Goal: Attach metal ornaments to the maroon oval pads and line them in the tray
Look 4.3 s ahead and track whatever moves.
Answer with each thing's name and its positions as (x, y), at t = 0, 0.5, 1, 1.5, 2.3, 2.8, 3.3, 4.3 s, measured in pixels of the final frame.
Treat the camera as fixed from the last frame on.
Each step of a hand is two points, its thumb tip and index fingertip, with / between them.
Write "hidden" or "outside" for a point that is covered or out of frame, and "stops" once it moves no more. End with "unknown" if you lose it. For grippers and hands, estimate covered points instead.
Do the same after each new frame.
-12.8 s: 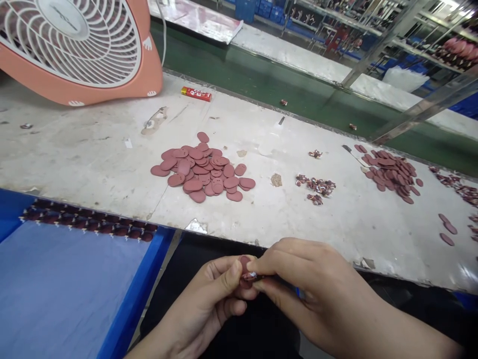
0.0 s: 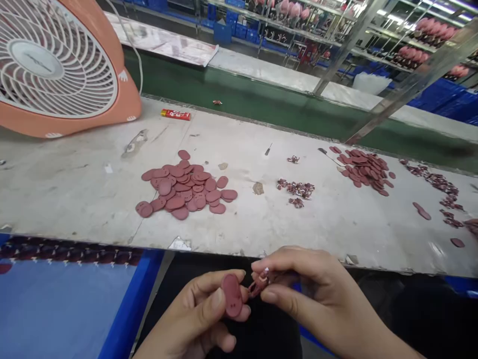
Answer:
maroon oval pad: (232, 296) (231, 293) (232, 293) (231, 292) (223, 294) (222, 294) (220, 290) (215, 284)
small metal ornament: (260, 282) (243, 285) (239, 292) (238, 290) (227, 295) (226, 295) (225, 291) (223, 282)
left hand: (231, 289)/(241, 281) (230, 286)/(244, 292) (232, 285)/(241, 289) (234, 282)/(244, 292) (228, 289)/(234, 296) (222, 286)/(232, 292) (223, 282)/(228, 290) (212, 277)/(221, 279)
right hand: (261, 293)/(253, 275) (250, 298)/(239, 289) (247, 297)/(237, 302) (246, 297)/(236, 299) (239, 298)/(229, 311) (238, 298)/(230, 310) (236, 295)/(226, 304) (225, 303)/(213, 285)

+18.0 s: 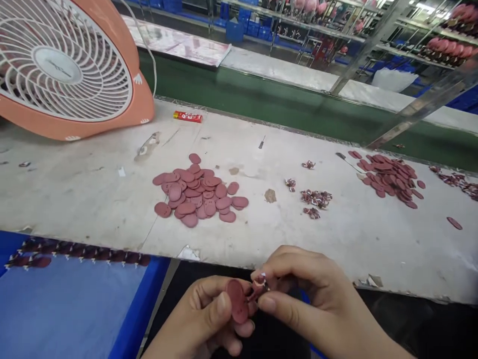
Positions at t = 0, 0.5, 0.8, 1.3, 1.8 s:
maroon oval pad: hidden (237, 312) (236, 312) (234, 312) (233, 324)
small metal ornament: (258, 287) (249, 307) (246, 311) (242, 314) (240, 331)
right hand: (254, 303)/(252, 289) (255, 321)/(238, 309) (255, 326)/(234, 319) (251, 324)/(234, 326) (253, 330)/(241, 339)

